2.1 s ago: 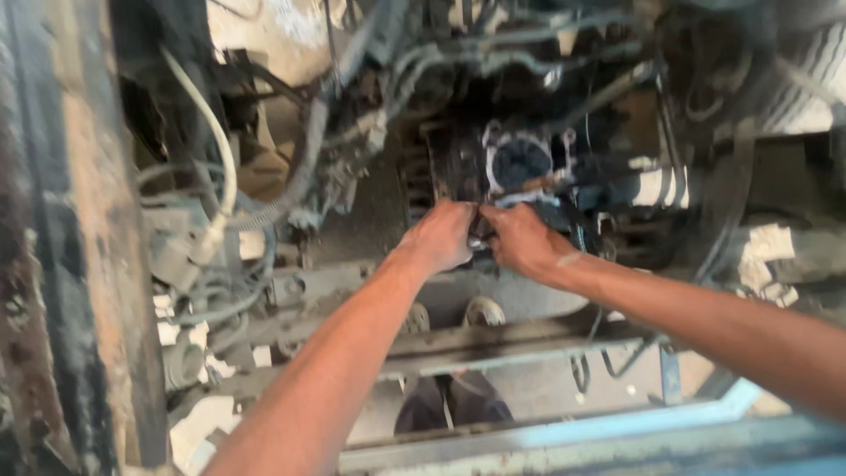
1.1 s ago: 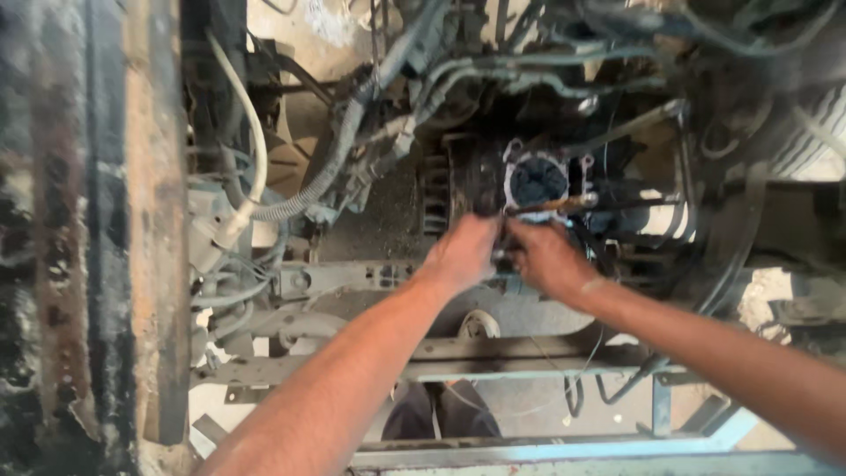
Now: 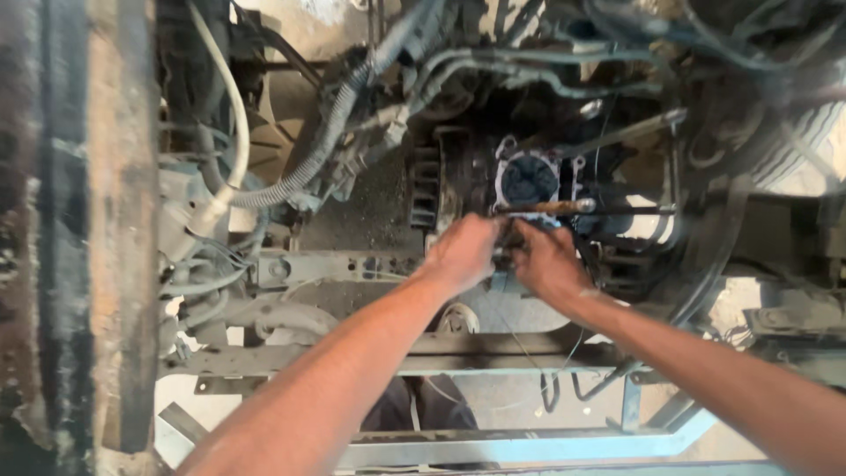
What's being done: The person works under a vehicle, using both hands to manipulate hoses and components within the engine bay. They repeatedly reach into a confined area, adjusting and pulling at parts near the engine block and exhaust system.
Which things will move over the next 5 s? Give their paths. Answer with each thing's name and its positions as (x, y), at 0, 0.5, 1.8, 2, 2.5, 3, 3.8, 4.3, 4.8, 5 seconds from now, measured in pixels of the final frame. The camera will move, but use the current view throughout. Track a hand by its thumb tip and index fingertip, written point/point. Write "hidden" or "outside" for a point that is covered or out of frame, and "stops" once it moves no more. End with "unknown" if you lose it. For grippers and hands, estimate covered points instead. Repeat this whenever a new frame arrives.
small grey metal bracket: (506, 239) (513, 242) (512, 240) (509, 241) (500, 245) (502, 248) (490, 250) (484, 243) (488, 244) (492, 245)
left hand: (489, 252)/(495, 241) (485, 253)/(505, 243) (492, 244)/(491, 235) (486, 244)/(490, 235) (482, 251)/(479, 240) (480, 255)/(480, 243) (465, 254)/(462, 244) (461, 253)/(462, 244) (467, 255)/(469, 243) (465, 253)/(475, 245)
right hand: (519, 255)/(515, 223) (510, 261)/(517, 227) (498, 256)/(507, 241) (501, 256)/(504, 232) (512, 259)/(496, 232) (513, 257)/(496, 235) (495, 262)/(486, 240) (499, 259)/(485, 223) (493, 262)/(491, 227) (488, 268)/(494, 237)

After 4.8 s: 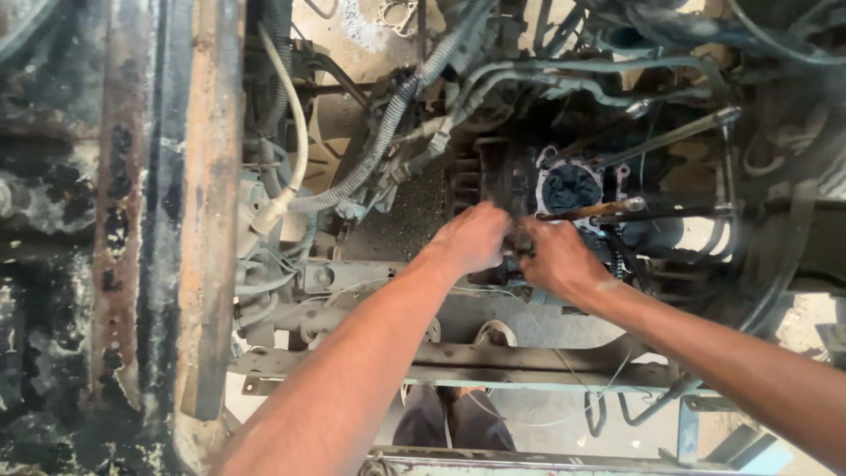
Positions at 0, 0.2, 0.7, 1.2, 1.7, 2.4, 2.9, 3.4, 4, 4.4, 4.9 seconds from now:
left hand: (499, 251)/(501, 240) (497, 250)/(506, 241) (496, 261)/(505, 248) (501, 259)/(504, 243) (495, 252)/(487, 242) (488, 227)/(483, 221) (440, 187)/(442, 178) (460, 186)/(467, 183) stops
right hand: (525, 258)/(523, 224) (520, 264)/(526, 234) (519, 269)/(528, 243) (519, 270)/(522, 246) (511, 257)/(510, 263) (505, 240)/(501, 239) (518, 222)/(512, 220) (519, 209)/(521, 212) (517, 200)/(517, 209) (521, 212)/(522, 225) (514, 199)/(521, 206)

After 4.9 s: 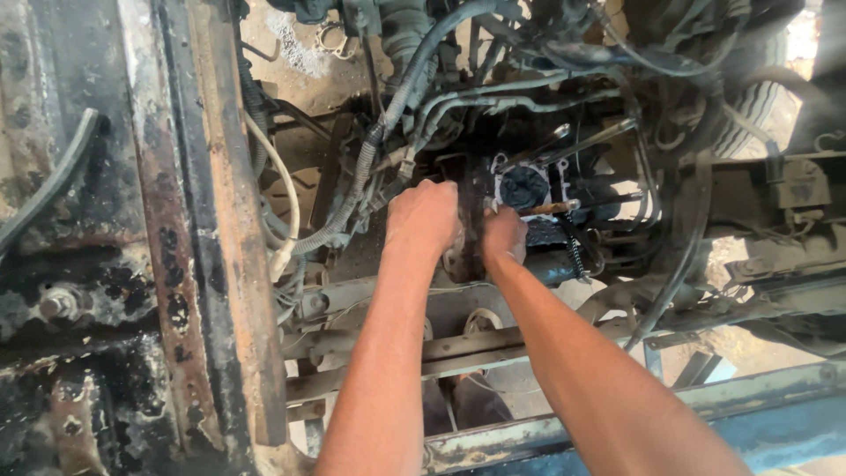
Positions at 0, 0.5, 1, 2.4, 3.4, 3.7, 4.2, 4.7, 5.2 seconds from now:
left hand: (442, 209)/(445, 204) (446, 207)/(445, 201) (453, 204)/(451, 194) (475, 180)/(471, 168) (479, 178)/(484, 160) (483, 169)/(489, 155) (481, 167)/(486, 154) (477, 173)/(486, 160) (471, 171)/(475, 162)
right hand: (485, 208)/(491, 212) (478, 224)/(478, 227) (475, 210)/(473, 226) (529, 257)/(532, 257) (491, 179)/(490, 183) (499, 181)/(497, 189) (507, 172)/(509, 178) (505, 171)/(509, 176) (492, 180)/(496, 188)

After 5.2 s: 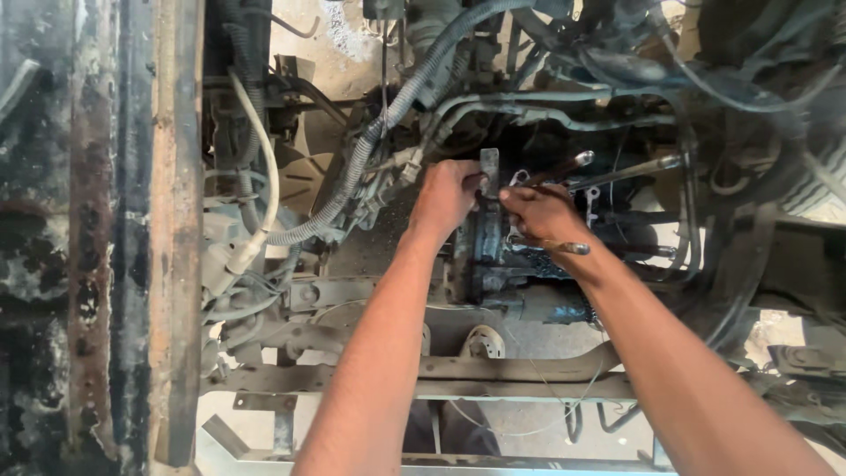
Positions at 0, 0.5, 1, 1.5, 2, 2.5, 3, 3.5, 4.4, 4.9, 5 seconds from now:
left hand: (474, 180)/(481, 171) (477, 183)/(483, 171) (482, 181)/(483, 169) (486, 186)/(494, 173) (491, 187)/(493, 172) (485, 188)/(489, 172) (483, 189)/(487, 174) (485, 182)/(486, 172) (485, 179)/(487, 169) stops

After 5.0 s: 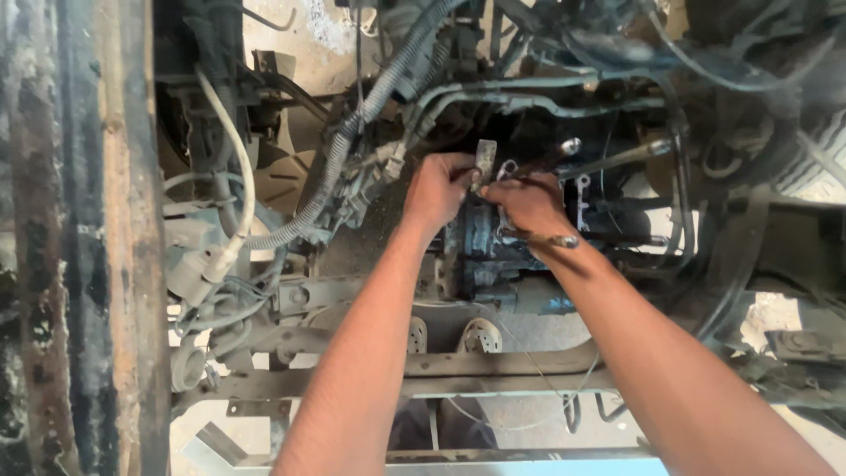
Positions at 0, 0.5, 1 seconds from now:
small grey metal bracket: (484, 161) (475, 163) (466, 163)
left hand: (472, 174)/(475, 164) (465, 179)/(464, 168) (457, 174)/(454, 161)

